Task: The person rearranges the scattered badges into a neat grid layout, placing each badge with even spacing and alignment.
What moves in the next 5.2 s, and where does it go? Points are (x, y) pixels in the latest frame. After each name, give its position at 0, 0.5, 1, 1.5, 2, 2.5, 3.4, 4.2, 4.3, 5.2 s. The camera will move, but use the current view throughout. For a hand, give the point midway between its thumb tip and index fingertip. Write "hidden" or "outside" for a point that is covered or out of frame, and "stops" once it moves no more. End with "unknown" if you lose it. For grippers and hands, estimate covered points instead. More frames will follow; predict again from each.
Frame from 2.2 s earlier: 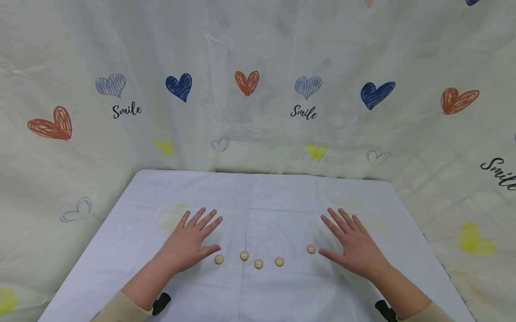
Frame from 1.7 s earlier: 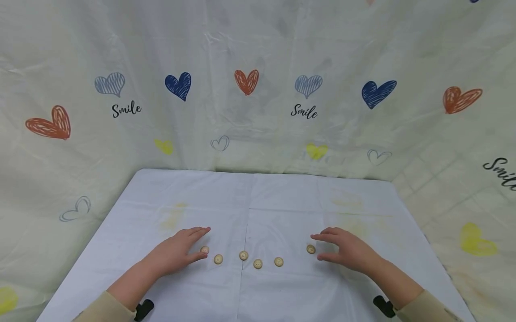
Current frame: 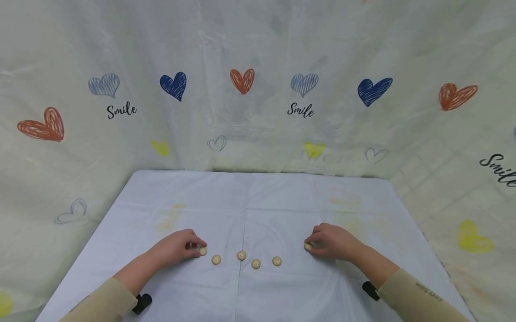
round gold badge: (308, 247) (299, 236) (275, 220) (264, 214) stops
round gold badge: (277, 261) (277, 261) (277, 261) (277, 261) (277, 261) (277, 261) (277, 261) (279, 242) (280, 238) (278, 215)
right hand: (316, 249) (306, 239) (281, 223) (270, 216) (276, 220) (297, 236) (284, 264) (287, 246) (288, 240) (285, 217)

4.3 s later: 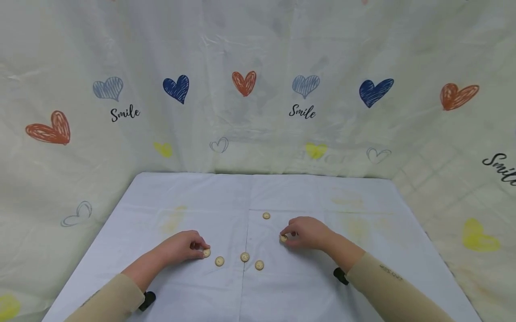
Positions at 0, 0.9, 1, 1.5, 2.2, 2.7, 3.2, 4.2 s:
round gold badge: (283, 239) (280, 216) (280, 216) (282, 215) stops
right hand: (291, 241) (288, 218) (289, 218) (289, 218) (291, 218) (296, 220) (307, 232) (268, 266)

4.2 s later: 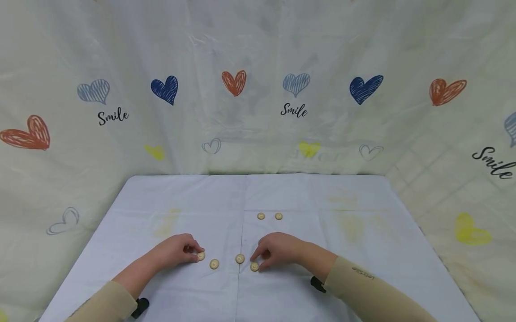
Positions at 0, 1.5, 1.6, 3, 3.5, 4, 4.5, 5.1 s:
round gold badge: (254, 267) (284, 233) (288, 229) (299, 217) stops
right hand: (263, 268) (290, 236) (295, 231) (306, 218) (305, 233) (278, 243) (251, 258) (246, 263)

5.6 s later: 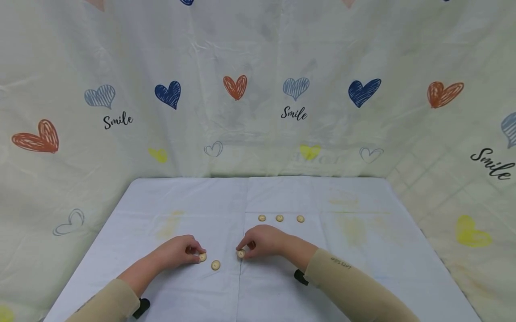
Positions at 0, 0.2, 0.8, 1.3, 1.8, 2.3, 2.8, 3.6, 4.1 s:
round gold badge: (241, 254) (244, 252) (294, 234) (302, 231) stops
right hand: (247, 257) (252, 255) (300, 237) (310, 233) (310, 232) (308, 232) (289, 238) (242, 254) (223, 266)

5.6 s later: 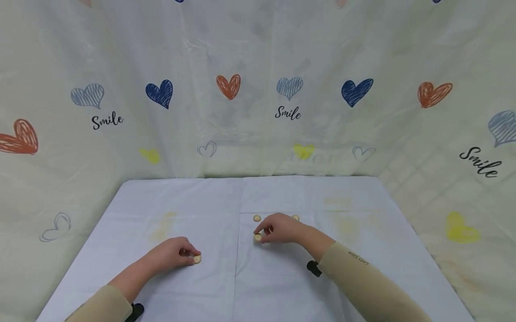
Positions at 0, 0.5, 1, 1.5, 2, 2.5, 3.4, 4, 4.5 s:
round gold badge: (258, 237) (280, 230) (275, 229) stops
round gold badge: (197, 259) (196, 258) (196, 258) (196, 259) (196, 258) (197, 258) (198, 256) (217, 240) (251, 229)
left hand: (204, 260) (204, 259) (204, 258) (204, 259) (204, 259) (203, 261) (205, 259) (225, 243) (257, 231)
right hand: (264, 240) (285, 232) (282, 231) (288, 228) (306, 227) (305, 232) stops

